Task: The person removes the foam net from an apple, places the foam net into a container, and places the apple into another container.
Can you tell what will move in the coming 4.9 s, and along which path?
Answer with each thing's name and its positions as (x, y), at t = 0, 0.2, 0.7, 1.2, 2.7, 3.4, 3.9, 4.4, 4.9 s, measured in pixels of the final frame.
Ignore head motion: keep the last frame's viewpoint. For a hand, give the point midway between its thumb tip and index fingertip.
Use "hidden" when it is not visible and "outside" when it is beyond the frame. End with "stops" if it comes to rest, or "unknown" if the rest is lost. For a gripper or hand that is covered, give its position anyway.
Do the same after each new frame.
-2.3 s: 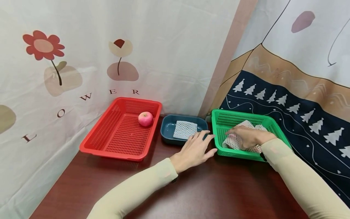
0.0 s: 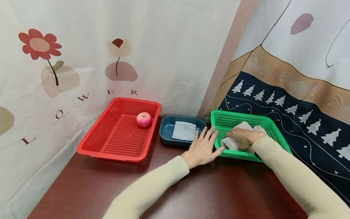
red-yellow apple: (234, 142) (233, 142) (233, 142) (231, 141) (232, 131) (230, 130) (227, 130) (224, 132) (219, 135)
white foam net: (231, 143) (230, 143) (230, 143) (228, 141) (229, 130) (227, 129) (223, 129) (220, 130) (215, 134)
right hand: (227, 145) (227, 145) (228, 144) (226, 141) (228, 132) (225, 130) (221, 129) (217, 130) (211, 133)

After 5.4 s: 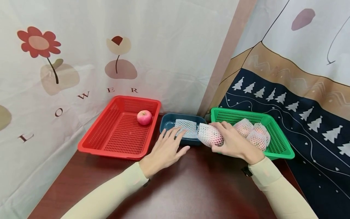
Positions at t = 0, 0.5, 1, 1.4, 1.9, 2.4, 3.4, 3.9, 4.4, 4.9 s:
red-yellow apple: (214, 137) (205, 144) (197, 150) (194, 154) (191, 156) (192, 156) (190, 154) (187, 156) (185, 154) (183, 152)
white foam net: (209, 135) (201, 142) (193, 149) (190, 153) (188, 155) stops
left hand: (183, 139) (179, 143) (176, 147) (173, 150) (171, 153) (170, 153) (173, 152) (179, 154) (182, 156) (180, 153)
right hand: (206, 135) (198, 142) (190, 149) (187, 153) (185, 154) (185, 155) (182, 154) (180, 155) (181, 152) (181, 149)

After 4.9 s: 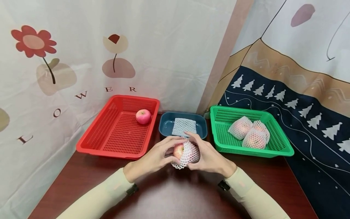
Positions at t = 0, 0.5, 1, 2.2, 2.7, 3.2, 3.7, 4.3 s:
red-yellow apple: (182, 151) (181, 150) (178, 148) (169, 138) (164, 136) (159, 134) (155, 133) (153, 131)
white foam net: (187, 154) (189, 152) (188, 150) (192, 144) (192, 138) (193, 132) (187, 123) (183, 124)
left hand: (179, 153) (181, 152) (178, 148) (168, 137) (164, 136) (161, 136) (157, 134) (154, 134)
right hand: (180, 148) (182, 147) (186, 149) (193, 144) (197, 136) (196, 129) (188, 120) (181, 119)

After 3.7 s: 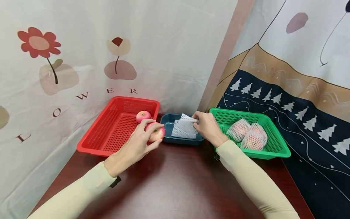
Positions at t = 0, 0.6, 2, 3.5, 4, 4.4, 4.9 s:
red-yellow apple: (156, 133) (153, 131) (145, 127) (134, 112) (131, 110) (130, 111) (127, 114)
white foam net: (187, 124) (183, 125) (180, 129) (184, 129) stops
left hand: (158, 134) (155, 134) (146, 127) (132, 110) (129, 106) (128, 108) (123, 110)
right hand: (188, 121) (181, 120) (177, 133) (193, 129) (203, 127) (210, 126) (217, 126)

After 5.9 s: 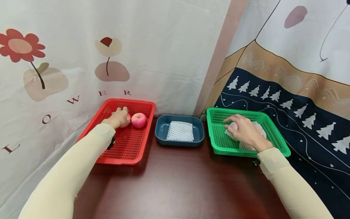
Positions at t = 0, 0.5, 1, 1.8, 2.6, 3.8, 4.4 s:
left hand: (121, 114) (120, 112) (126, 111) (149, 119) (180, 132) (209, 141) (214, 138)
right hand: (220, 124) (226, 123) (233, 122) (232, 123) (229, 125) (229, 130) (232, 130)

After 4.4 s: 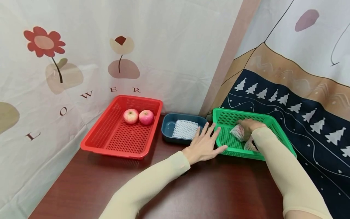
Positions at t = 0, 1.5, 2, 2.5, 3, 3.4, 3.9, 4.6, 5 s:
apple wrapped in white foam net: (240, 131) (238, 131) (236, 128) (235, 127) (233, 126) (231, 125) (229, 123) (229, 124) (227, 125)
right hand: (238, 132) (236, 130) (233, 127) (231, 125) (229, 124) (227, 123) (225, 122) (224, 122) (222, 123)

